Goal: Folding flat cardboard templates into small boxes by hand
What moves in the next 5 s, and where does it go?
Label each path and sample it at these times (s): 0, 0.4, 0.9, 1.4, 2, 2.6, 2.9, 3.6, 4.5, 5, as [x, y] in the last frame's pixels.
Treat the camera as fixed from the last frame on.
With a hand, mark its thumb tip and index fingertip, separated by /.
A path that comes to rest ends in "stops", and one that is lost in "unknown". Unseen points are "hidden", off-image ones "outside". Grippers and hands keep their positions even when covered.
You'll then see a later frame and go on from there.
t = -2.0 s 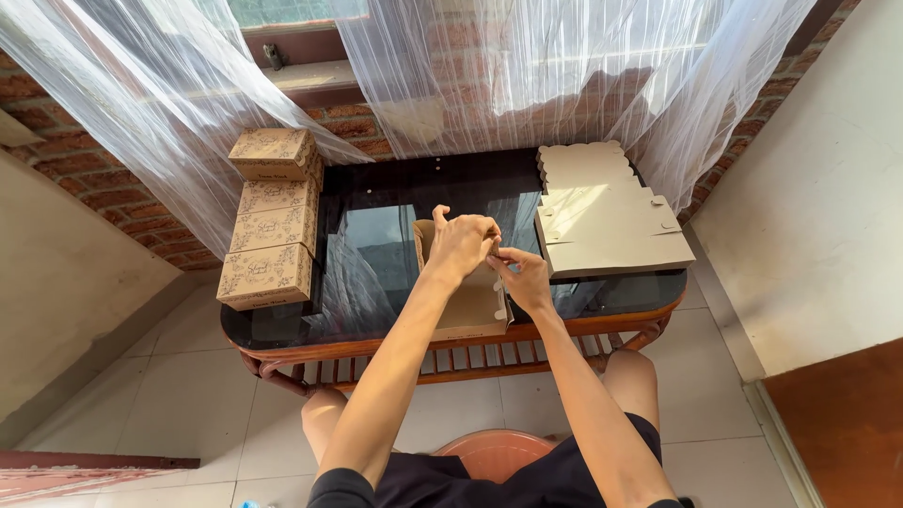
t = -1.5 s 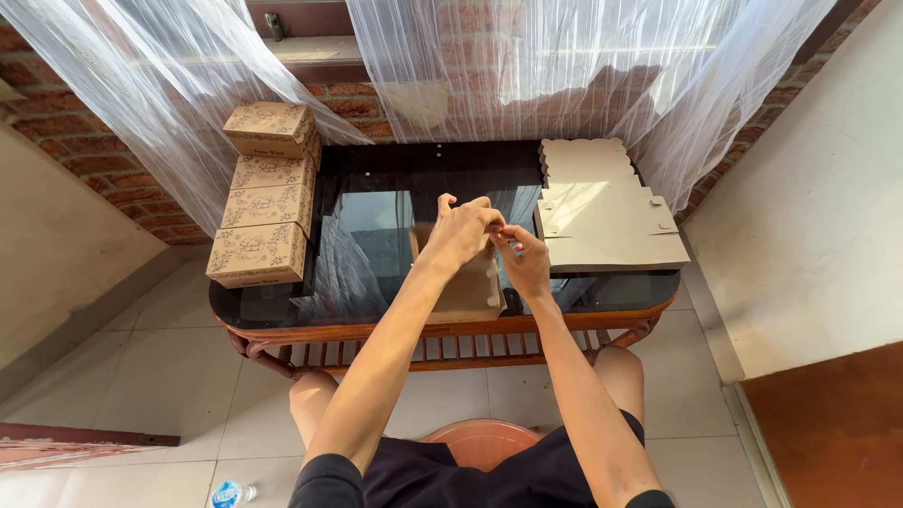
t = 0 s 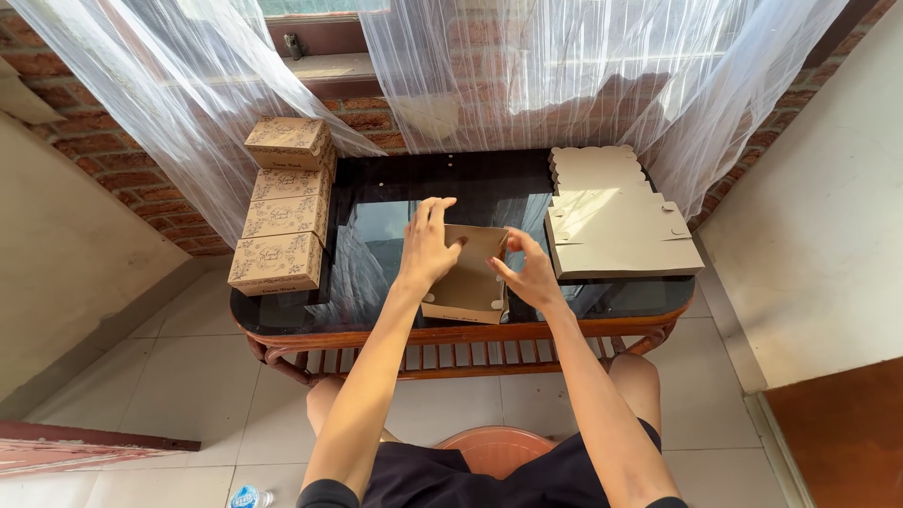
left hand: [463, 241]/[454, 203] [420, 239]/[435, 228] [430, 247]/[430, 234] [415, 249]/[434, 242] [498, 241]/[501, 239] [485, 243]/[487, 241] [435, 240]/[439, 241] [448, 263]/[452, 227] [496, 243]/[520, 226] [508, 255]/[513, 248]
right hand: [491, 262]/[504, 232] [518, 231]/[504, 221] [521, 241]/[511, 242] [524, 246]/[509, 241] [508, 241]/[507, 238] [503, 244]/[504, 244] [503, 244]/[504, 245] [515, 260]/[509, 225] [521, 247]/[525, 242] [525, 245]/[524, 239]

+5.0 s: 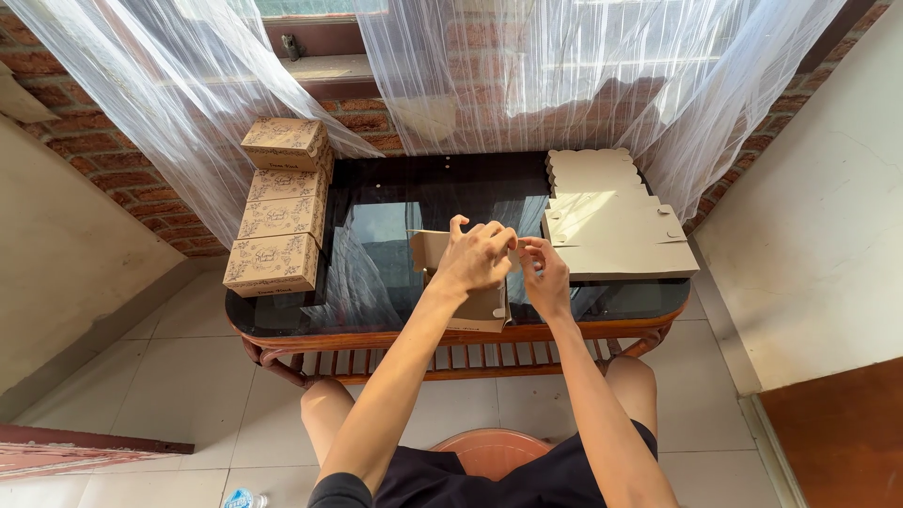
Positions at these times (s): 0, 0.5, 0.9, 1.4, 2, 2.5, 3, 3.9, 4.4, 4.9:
small printed kraft cardboard box: [471, 286] [471, 289] [469, 287] [460, 283] [458, 282] [454, 282] stops
right hand: [521, 247]/[520, 242] [521, 250]/[519, 246] [517, 248]/[517, 246] [516, 251]/[516, 249] [511, 253]/[509, 250] stops

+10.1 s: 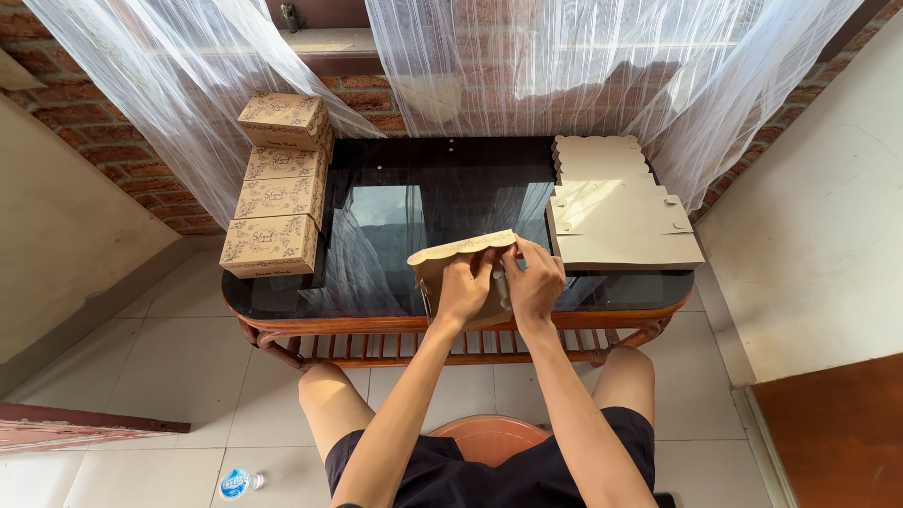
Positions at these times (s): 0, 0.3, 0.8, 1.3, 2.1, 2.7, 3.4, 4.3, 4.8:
small printed kraft cardboard box: [464, 277] [470, 276] [473, 274] [472, 280] [481, 267] [487, 267] [491, 262] [498, 262] [499, 264]
left hand: [497, 249]/[497, 255] [455, 261]/[459, 269] [431, 254]/[422, 257] [426, 256]/[427, 253] [428, 259]/[435, 248] [435, 257]/[446, 251] [442, 260]/[441, 257] [452, 267]/[455, 262] [451, 264]/[452, 266]
right hand: [515, 247]/[512, 237] [517, 247]/[517, 241] [520, 251]/[532, 256] [457, 269]/[461, 276] [434, 261]/[434, 263] [435, 253]/[436, 265] [447, 262]/[451, 265] [457, 261]/[456, 267] [460, 266]/[466, 269]

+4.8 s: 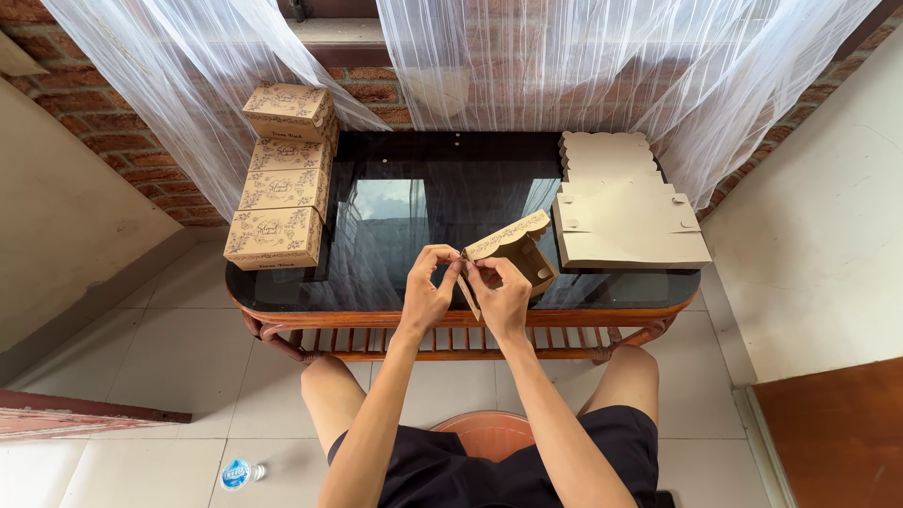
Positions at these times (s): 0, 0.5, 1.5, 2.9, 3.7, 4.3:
left hand: [460, 261]/[460, 262] [464, 262]/[460, 263] [476, 267]/[464, 262] [460, 254]/[458, 261] [468, 245]/[459, 231] [456, 259]/[463, 242]
right hand: [468, 263]/[474, 266] [467, 267]/[469, 265] [472, 268]/[467, 266] [549, 236]/[548, 222] [545, 231]/[541, 230] [548, 246]/[535, 234]

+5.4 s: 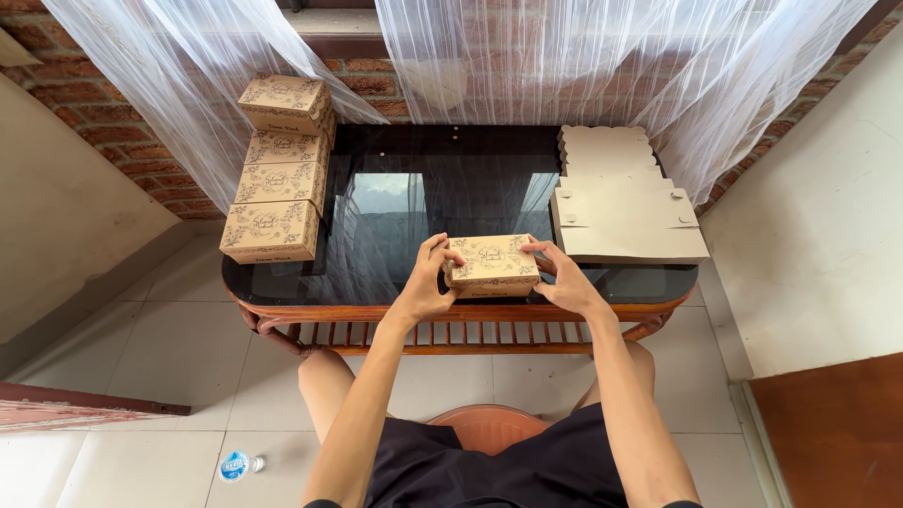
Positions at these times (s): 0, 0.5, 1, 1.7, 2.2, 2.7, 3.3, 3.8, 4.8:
left hand: [459, 292]/[461, 266] [449, 288]/[462, 260] [459, 284]/[454, 254] [459, 273]/[450, 248] [459, 275]/[449, 249] [456, 273]/[448, 246] [453, 275]/[447, 248] [454, 269]/[444, 257] [455, 274]/[461, 230]
right hand: [538, 292]/[520, 251] [526, 283]/[521, 245] [522, 292]/[524, 242] [518, 287]/[519, 240] [520, 284]/[527, 240] [516, 278]/[517, 245] [512, 282]/[515, 250] [509, 291]/[512, 254] [500, 268]/[505, 222]

